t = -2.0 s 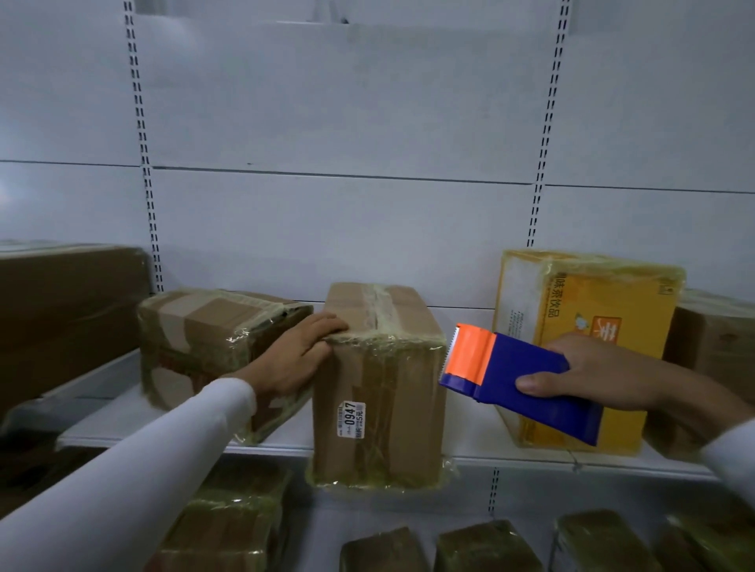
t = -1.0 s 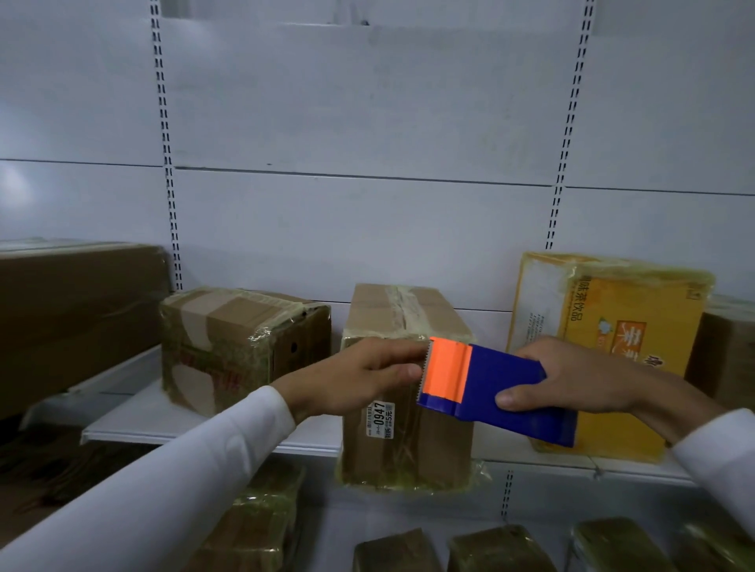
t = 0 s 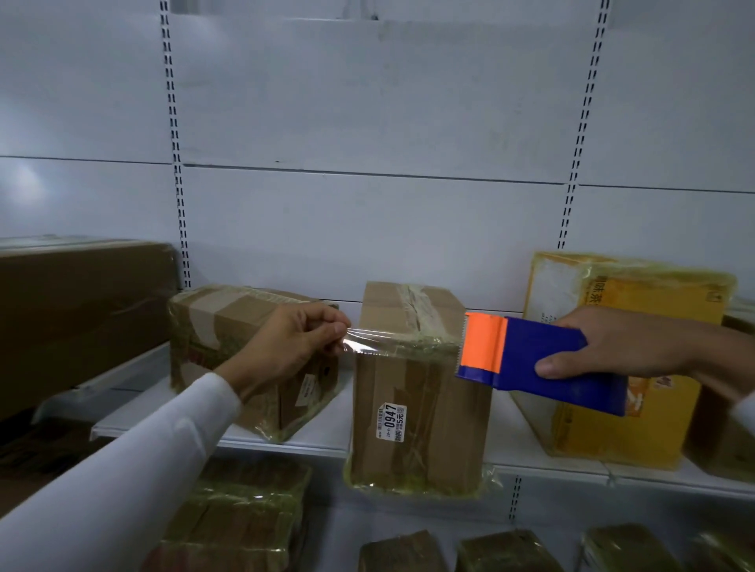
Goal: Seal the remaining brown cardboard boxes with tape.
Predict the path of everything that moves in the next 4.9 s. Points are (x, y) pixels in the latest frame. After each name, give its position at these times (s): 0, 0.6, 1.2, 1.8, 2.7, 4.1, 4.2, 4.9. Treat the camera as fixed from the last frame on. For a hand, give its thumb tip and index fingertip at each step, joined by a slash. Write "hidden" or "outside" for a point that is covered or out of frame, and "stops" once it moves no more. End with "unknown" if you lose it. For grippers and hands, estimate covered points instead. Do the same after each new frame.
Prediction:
blue and orange tape dispenser: (537, 360) (502, 351) (501, 356) (498, 351) (580, 357) (565, 378) (569, 372) (577, 349)
left hand: (340, 326)/(349, 329) (344, 338)/(338, 336) (382, 334)/(388, 300) (395, 336)/(393, 319) (416, 344)/(421, 333) (501, 355)/(469, 337) (490, 350)/(470, 335) (427, 362)/(409, 323)
right hand: (537, 362)/(545, 365) (493, 349)/(513, 356) (488, 353)/(500, 358) (485, 350)/(493, 349) (571, 354)/(583, 362) (542, 376)/(579, 385) (548, 371)/(584, 381) (567, 354)/(583, 356)

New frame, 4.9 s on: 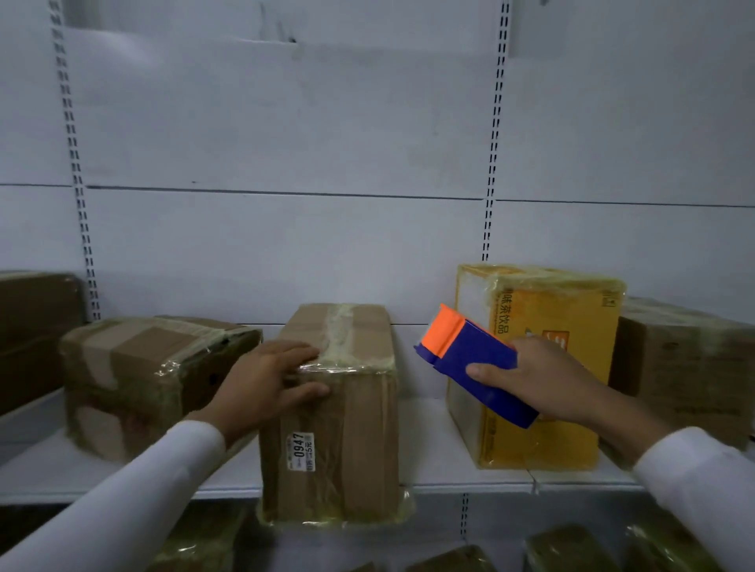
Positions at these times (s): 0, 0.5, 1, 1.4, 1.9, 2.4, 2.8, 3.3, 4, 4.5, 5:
blue and orange tape dispenser: (478, 362) (461, 341) (242, 348) (166, 357) (185, 353) (145, 377) (62, 401) (44, 389) (201, 307) (218, 308) (229, 313)
brown cardboard box labeled 0947: (334, 410) (367, 408) (368, 417) stops
small brown cardboard box with holes: (157, 387) (157, 387) (136, 397) (139, 397) (136, 413) (136, 414) (162, 407) stops
left hand: (329, 388)/(320, 346) (346, 387)/(334, 350) (173, 365)/(169, 356) (148, 386)/(165, 346) (179, 379)/(178, 366) (89, 379)/(111, 361) (26, 381)/(71, 361) (1, 366)/(17, 381) (21, 308)/(18, 322) (4, 316)/(1, 331) (46, 344)/(36, 360)
right hand: (467, 368)/(485, 369) (458, 349)/(474, 361) (227, 354)/(251, 357) (148, 362)/(181, 372) (174, 355)/(198, 367) (127, 384)/(166, 381) (44, 417)/(80, 406) (12, 403)/(79, 392) (180, 309)/(228, 311) (198, 305)/(231, 313) (208, 311)/(242, 318)

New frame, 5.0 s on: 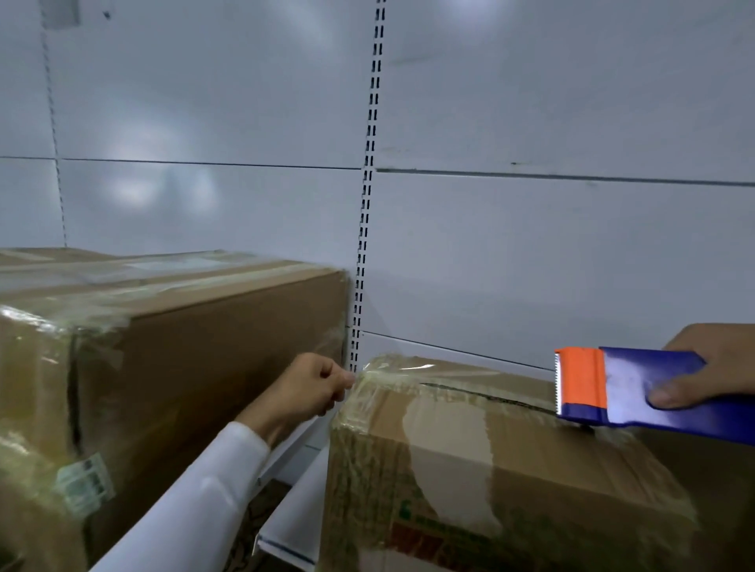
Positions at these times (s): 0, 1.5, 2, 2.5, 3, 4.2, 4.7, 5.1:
blue and orange tape dispenser: (651, 392) (585, 417) (690, 440) (711, 481) (668, 485) (733, 422) outside outside
small brown cardboard box with holes: (501, 478) (411, 480) (410, 487) (405, 480) (394, 469) (493, 521) (461, 534) (493, 547)
left hand: (355, 371)/(349, 393) (377, 366)/(382, 363) (459, 403)/(467, 378) (542, 384)/(522, 382) (563, 423)/(549, 411) (547, 492)/(581, 446) (474, 493)/(484, 435) (499, 490)/(505, 432)
right hand: (641, 389)/(644, 394) (571, 414)/(606, 437) (689, 446)/(697, 456) (676, 478)/(709, 486) (631, 489)/(692, 475) (688, 414)/outside (743, 533)/outside outside

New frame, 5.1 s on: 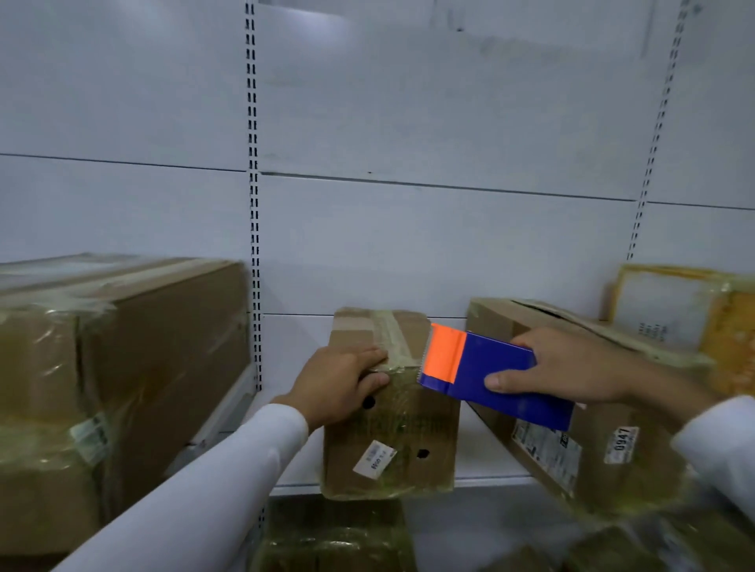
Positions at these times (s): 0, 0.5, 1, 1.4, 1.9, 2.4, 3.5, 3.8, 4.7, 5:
blue and orange tape dispenser: (493, 374) (482, 398) (457, 405) (498, 369) (505, 369) (496, 373) (518, 371) (512, 378) (476, 339) (500, 345)
small brown cardboard box with holes: (389, 405) (395, 404) (395, 404) (395, 404) (395, 404) (399, 397) (342, 408) (347, 408) (349, 407) (359, 403)
left hand: (389, 371)/(387, 344) (402, 375)/(414, 358) (382, 383)/(388, 394) (291, 362)/(297, 373) (317, 371)/(323, 383) (348, 364)/(347, 352) (342, 381)/(353, 354) (403, 373)/(377, 338) (435, 381)/(401, 377) (416, 385)/(407, 364)
right hand: (484, 378)/(502, 378) (489, 408)/(485, 399) (464, 417)/(457, 408) (495, 369)/(503, 373) (505, 369)/(507, 374) (495, 377)/(496, 378) (517, 373)/(520, 378) (497, 379)/(519, 382) (460, 341)/(499, 335) (484, 341)/(531, 348)

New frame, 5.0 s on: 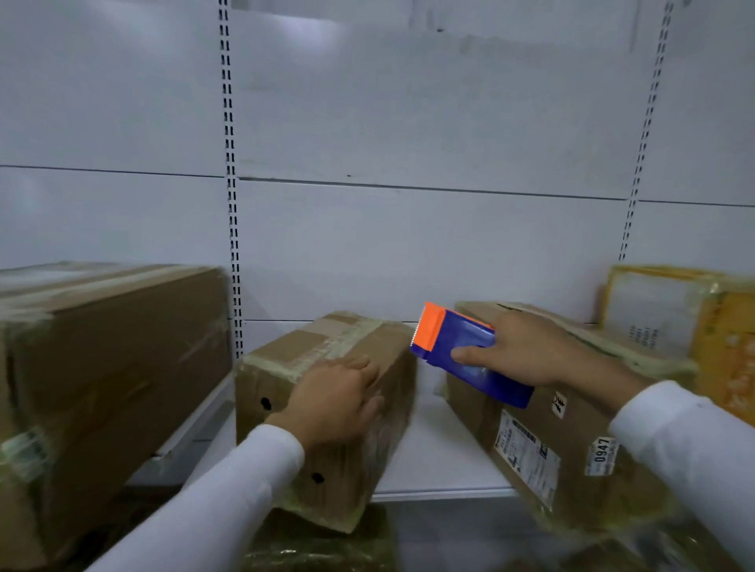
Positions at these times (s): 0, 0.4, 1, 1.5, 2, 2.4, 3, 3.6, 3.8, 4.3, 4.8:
blue and orange tape dispenser: (468, 351) (506, 353) (515, 366) (473, 386) (444, 410) (421, 416) (404, 389) (454, 369) (443, 370) (438, 372) (414, 369)
small brown cardboard box with holes: (327, 413) (316, 402) (314, 400) (354, 415) (349, 414) (351, 411) (351, 411) (351, 411) (351, 411) (356, 404) (338, 402)
left hand: (383, 394)/(377, 371) (249, 355)/(258, 356) (405, 387)/(389, 373) (307, 418)/(333, 373) (291, 409)/(316, 361) (343, 393)/(364, 379) (293, 364)/(296, 375) (263, 375)/(266, 384) (278, 377)/(264, 370) (305, 372)/(306, 360) (340, 378)/(346, 348)
right hand: (452, 348)/(501, 354) (490, 349)/(538, 357) (495, 362)/(518, 366) (463, 385)/(479, 390) (439, 411)/(450, 410) (425, 423)/(434, 417) (407, 394)/(418, 391) (448, 370)/(466, 372) (436, 374)/(457, 376) (433, 375)/(450, 380) (410, 374)/(426, 381)

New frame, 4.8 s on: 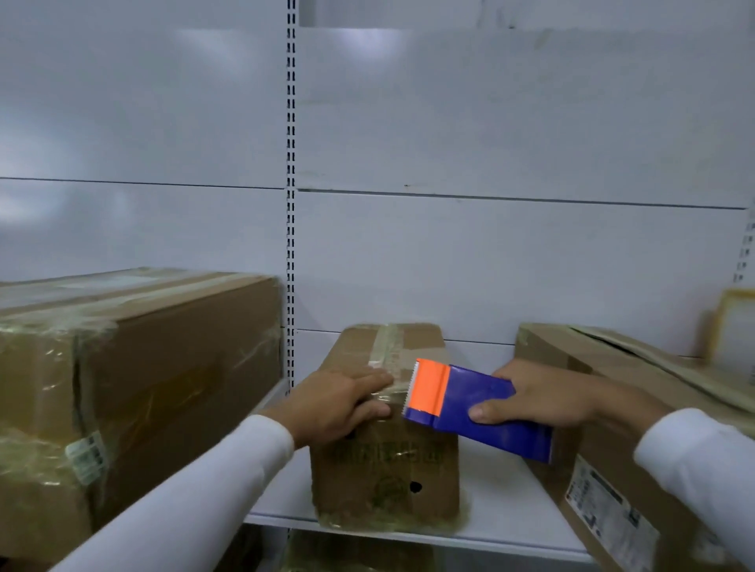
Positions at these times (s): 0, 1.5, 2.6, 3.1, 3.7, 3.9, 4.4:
blue and orange tape dispenser: (475, 407) (506, 382) (502, 473) (495, 466) (488, 464) (518, 472) (518, 472)
small brown cardboard box with holes: (386, 428) (362, 437) (361, 428) (374, 430) (370, 433) (359, 431) (340, 430)
left hand: (389, 404)/(397, 370) (444, 408)/(424, 398) (404, 403)/(383, 369) (405, 403)/(379, 363) (393, 411)/(372, 366) (374, 421)/(365, 365) (342, 408)/(339, 365)
right hand: (470, 410)/(487, 418) (484, 377)/(529, 376) (486, 470)/(501, 475) (477, 463)/(493, 454) (460, 447)/(484, 439) (430, 420)/(435, 394) (399, 424)/(410, 396)

